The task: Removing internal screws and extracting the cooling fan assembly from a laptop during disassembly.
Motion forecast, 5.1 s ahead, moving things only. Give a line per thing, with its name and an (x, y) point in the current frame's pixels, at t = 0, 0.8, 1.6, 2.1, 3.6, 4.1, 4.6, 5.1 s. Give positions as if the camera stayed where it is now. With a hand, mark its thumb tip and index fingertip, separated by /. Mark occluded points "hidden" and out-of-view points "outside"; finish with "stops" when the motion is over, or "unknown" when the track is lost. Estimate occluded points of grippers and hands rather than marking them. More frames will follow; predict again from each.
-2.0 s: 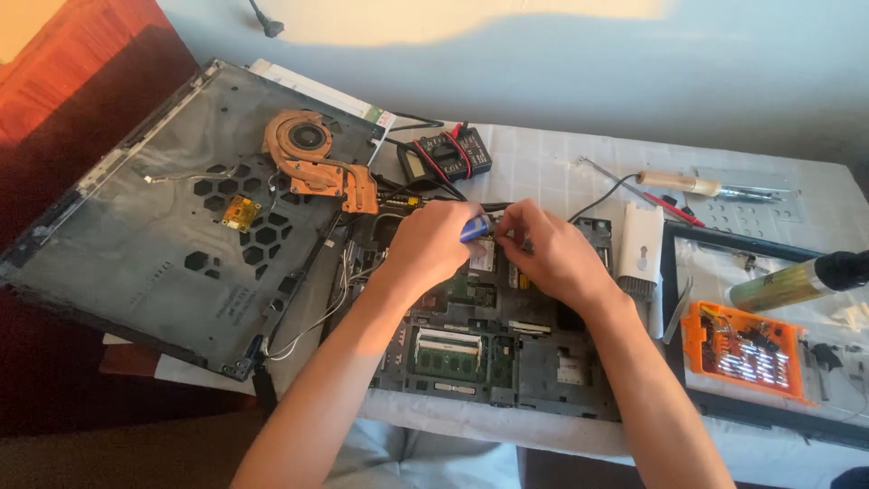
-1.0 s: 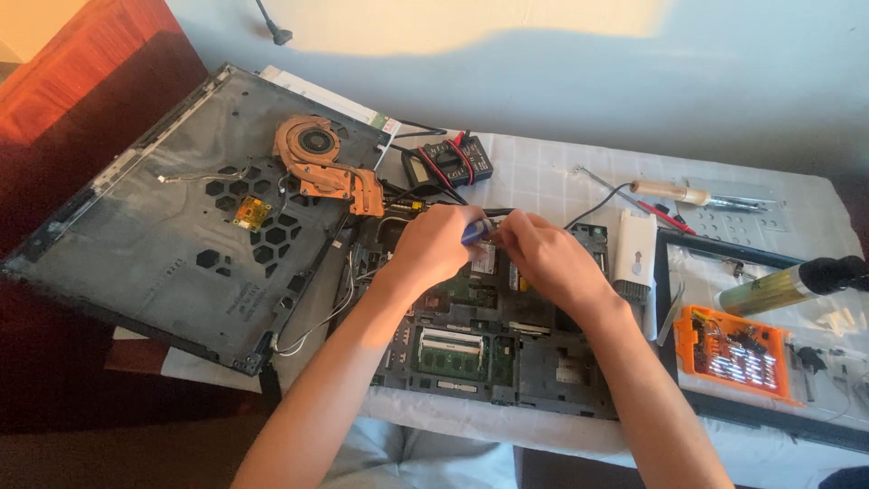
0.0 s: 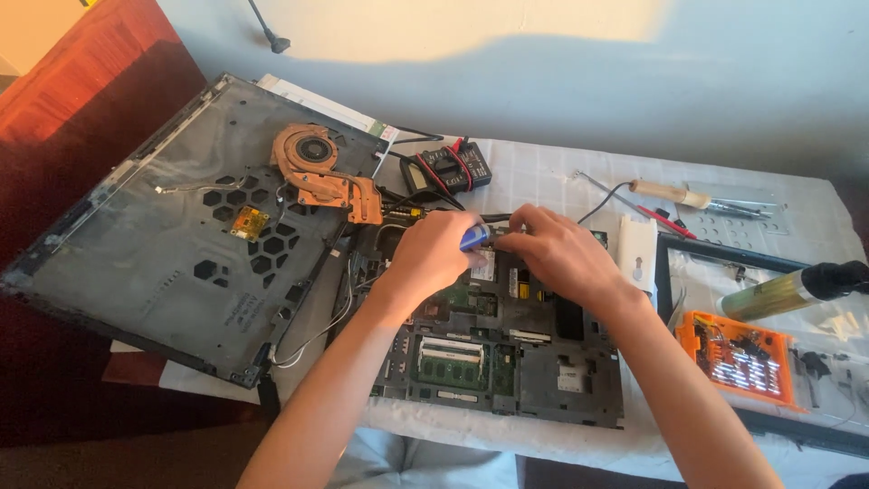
right hand: (523, 249)/(510, 251) (522, 250)/(506, 252) (522, 248)/(507, 243) (546, 251)/(543, 248) (712, 368)/(710, 348) (711, 368)/(708, 357) (709, 358)/(708, 351) (714, 362)/(713, 357)

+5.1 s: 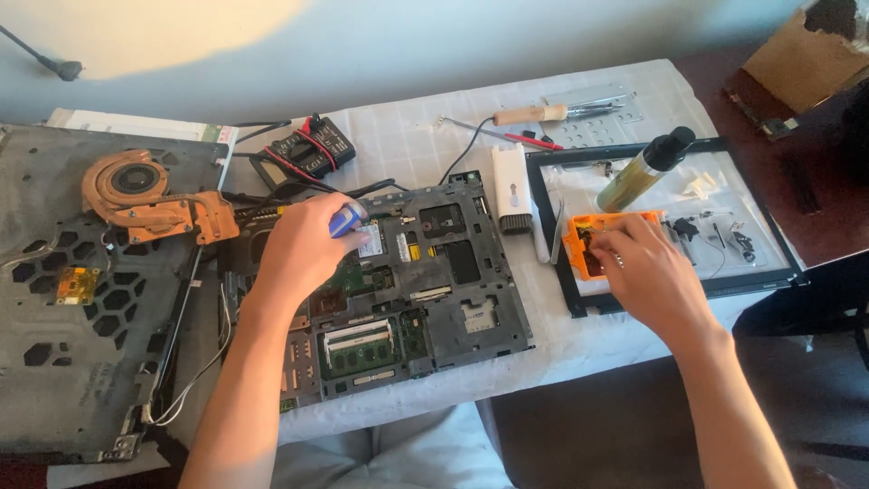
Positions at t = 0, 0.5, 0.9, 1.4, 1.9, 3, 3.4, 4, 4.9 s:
right hand: (595, 255)/(595, 251) (589, 254)/(589, 249) (605, 250)/(599, 234) (595, 257)/(591, 252) (600, 256)/(594, 250) (608, 243)/(595, 235) (615, 250)/(594, 240) (604, 248)/(593, 238) (602, 252)/(593, 243)

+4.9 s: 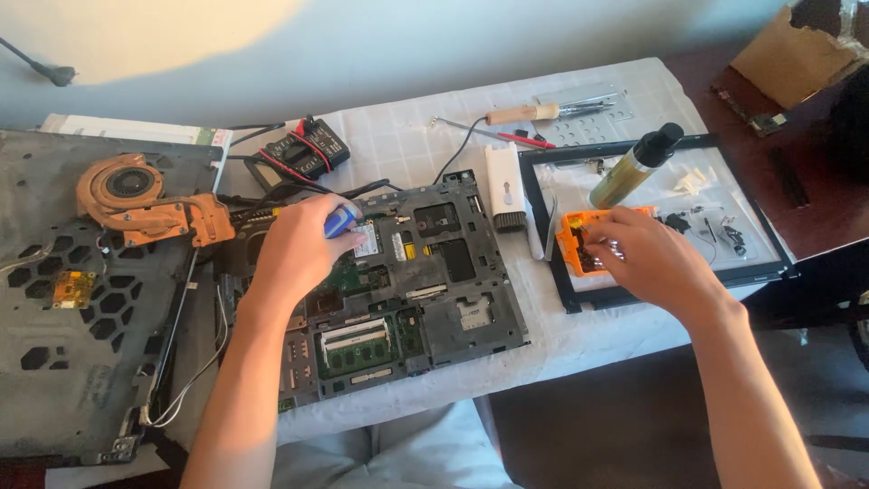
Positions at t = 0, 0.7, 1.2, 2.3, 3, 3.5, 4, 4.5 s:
right hand: (594, 248)/(585, 240) (588, 249)/(582, 246) (542, 233)/(547, 244) (390, 224)/(385, 217) (385, 225)/(377, 218) (385, 226)/(374, 222) (376, 226)/(369, 223) (373, 226)/(369, 221)

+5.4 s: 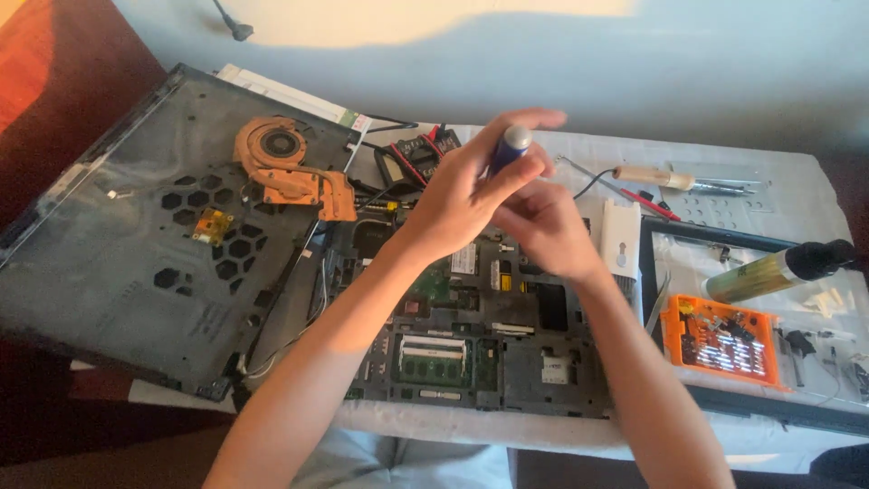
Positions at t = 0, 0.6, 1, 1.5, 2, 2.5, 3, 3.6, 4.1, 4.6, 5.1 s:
blue-handled screwdriver: (506, 156) (494, 160) (496, 161) (489, 161) (501, 184) (500, 183) (502, 179) (503, 198) (495, 185) (501, 183) (504, 194)
left hand: (540, 165)/(557, 117) (517, 177)/(515, 118) (520, 177)/(518, 118) (513, 177)/(497, 104) (513, 177)/(531, 146) (504, 159)/(531, 152) (531, 180)/(534, 173) (520, 173)/(539, 151) (497, 156)/(529, 154) (502, 157)/(534, 151) (519, 164)/(541, 168)
right hand: (490, 217)/(485, 216) (475, 211)/(473, 197) (473, 205)/(472, 192) (479, 211)/(475, 193) (483, 209)/(473, 181) (490, 211)/(490, 184) (483, 206)/(484, 200) (480, 204)/(492, 179) (488, 207)/(478, 186) (487, 203)/(493, 194) (480, 205)/(489, 196)

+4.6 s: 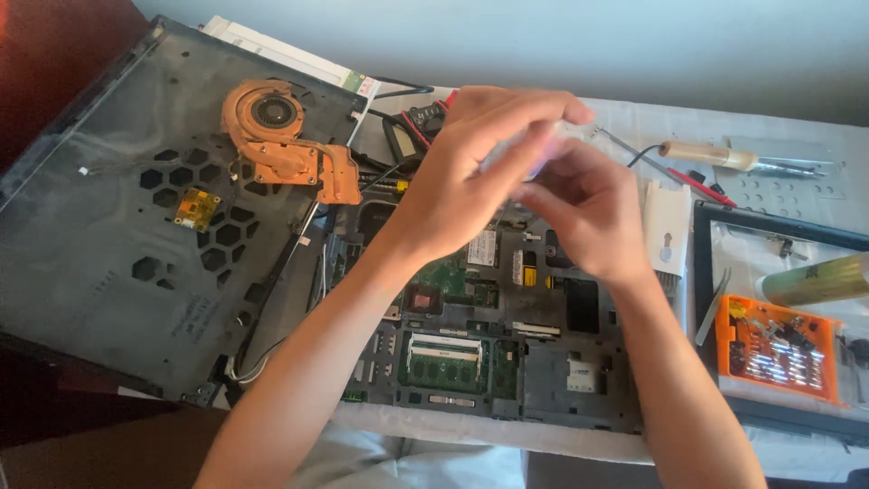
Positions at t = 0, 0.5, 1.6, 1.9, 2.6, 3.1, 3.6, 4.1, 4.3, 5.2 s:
blue-handled screwdriver: (538, 163) (541, 177) (547, 179) (542, 176) (547, 181) (527, 164) (532, 170) (538, 184) (533, 181) hidden
left hand: (546, 131)/(585, 123) (568, 141)/(594, 147) (572, 160)/(605, 150) (566, 143)/(600, 131) (568, 157)/(607, 136) (546, 134)/(582, 127) (555, 146)/(589, 142) (574, 148)/(610, 142) (562, 149)/(589, 145) (569, 130)/(595, 119)
right hand: (516, 186)/(525, 174) (508, 188)/(519, 177) (525, 199)/(511, 195) (500, 198)/(523, 191) (514, 199)/(513, 197) (511, 194)/(500, 173) (494, 191)/(507, 168) (506, 198)/(553, 215) (513, 196)/(515, 190) (507, 183)/(505, 171)

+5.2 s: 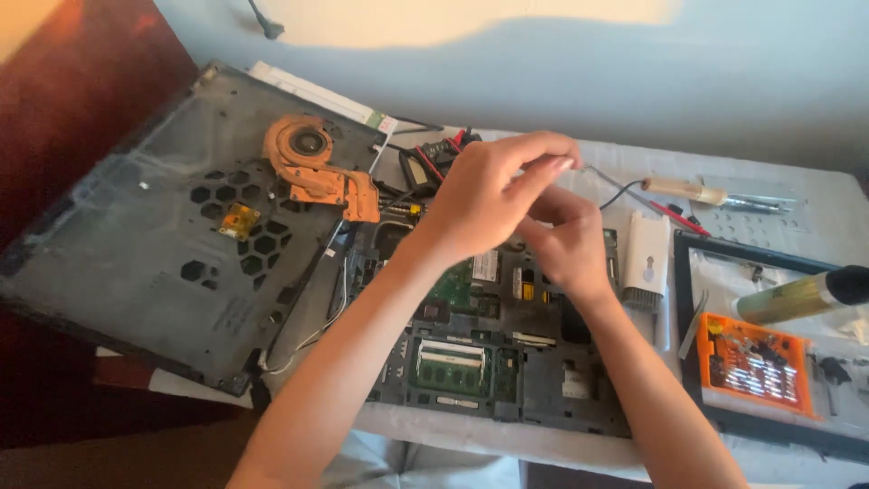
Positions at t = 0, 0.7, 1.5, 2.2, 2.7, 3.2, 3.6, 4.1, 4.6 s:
blue-handled screwdriver: hidden (532, 176) (529, 202) (479, 170) (463, 218) (462, 224) (466, 231) (468, 232) (475, 232)
left hand: (563, 161)/(583, 154) (560, 188)/(569, 174) (563, 178)/(589, 167) (489, 177)/(501, 119) (469, 228)/(471, 213) (470, 229)/(470, 212) (476, 236)/(470, 212) (476, 238)/(466, 211) (484, 243)/(477, 211)
right hand: (511, 207)/(509, 197) (510, 214)/(515, 212) (507, 214)/(527, 219) (510, 250)/(506, 232) (514, 253)/(505, 240) (513, 253)/(509, 239) (530, 236)/(531, 221) (534, 236)/(527, 208) (522, 245)/(518, 217)

